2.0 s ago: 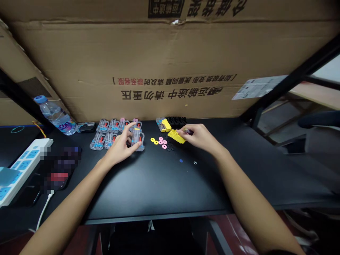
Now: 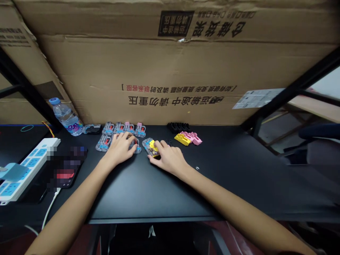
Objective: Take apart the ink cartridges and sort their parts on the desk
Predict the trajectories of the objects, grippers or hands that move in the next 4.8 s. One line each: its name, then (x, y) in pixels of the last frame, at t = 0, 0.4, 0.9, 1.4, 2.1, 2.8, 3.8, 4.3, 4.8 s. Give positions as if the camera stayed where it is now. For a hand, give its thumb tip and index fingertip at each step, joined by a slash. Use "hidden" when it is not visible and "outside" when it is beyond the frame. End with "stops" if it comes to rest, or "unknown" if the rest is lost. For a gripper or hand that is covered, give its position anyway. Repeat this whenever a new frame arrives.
clear ink cartridge with yellow cap: (150, 146) (152, 147) (151, 153) (146, 147) (144, 158) (145, 156) (145, 156) (138, 151) (144, 153)
yellow plastic cartridge clip: (155, 152) (159, 149) (159, 154) (153, 154) (156, 159) (156, 161) (157, 162) (155, 155) (154, 149)
small screwdriver: hidden hidden hidden (164, 155) (178, 148) (172, 148) (169, 146) (170, 145) (179, 140)
left hand: (136, 144)/(136, 143) (138, 144)/(142, 139) (151, 157)/(154, 151) (147, 149)/(147, 146) (152, 165)/(148, 154) (153, 170)/(154, 155) (153, 168)/(155, 154) (152, 159)/(151, 151) (150, 155)/(153, 149)
right hand: (150, 155)/(156, 148) (155, 154)/(158, 147) (155, 156)/(155, 152) (157, 157)/(157, 153) (174, 138)/(166, 144) (165, 140)/(163, 151) (159, 145)/(163, 153) (159, 147)/(164, 155) (166, 139)/(165, 143)

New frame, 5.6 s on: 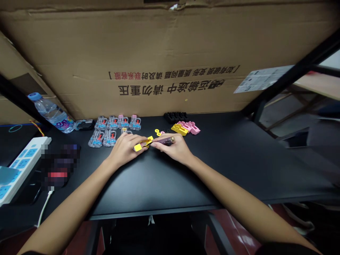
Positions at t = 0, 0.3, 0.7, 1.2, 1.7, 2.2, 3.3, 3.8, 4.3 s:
clear ink cartridge with yellow cap: (140, 147) (136, 142) (129, 133) (133, 135) (142, 134) (143, 137) (142, 141) stops
yellow plastic cartridge clip: (148, 141) (146, 139) (143, 132) (147, 143) (150, 145) (151, 149) (179, 132) stops
small screwdriver: (163, 140) (166, 137) (168, 135) (177, 136) (161, 144) (164, 144) (188, 126) (190, 122) (193, 125)
small yellow ring: hidden (148, 148) (154, 140) hidden hidden hidden (154, 141) stops
left hand: (148, 148)/(147, 141) (145, 143)/(143, 134) (139, 134)/(127, 127) (144, 139)/(136, 125) (145, 141)/(145, 131) (145, 142)/(145, 134) (145, 144)/(147, 130) (144, 144)/(144, 138) (145, 151)/(146, 147)
right hand: (152, 143)/(152, 143) (155, 138)/(154, 143) (157, 134)/(158, 137) (166, 130)/(165, 142) (149, 149)/(150, 147) (153, 143)/(151, 145) (181, 129)/(182, 132) (184, 122)/(185, 122) (185, 126)/(189, 125)

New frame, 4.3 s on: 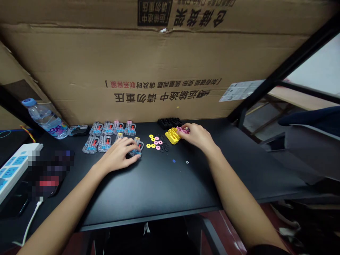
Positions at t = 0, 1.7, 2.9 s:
small screwdriver: (184, 130) (205, 122) hidden
left hand: (139, 156)/(140, 152) (134, 148)/(134, 141) (134, 149)/(134, 138)
right hand: (178, 131)/(181, 130) (212, 113)/(201, 119) (193, 133)/(188, 127)

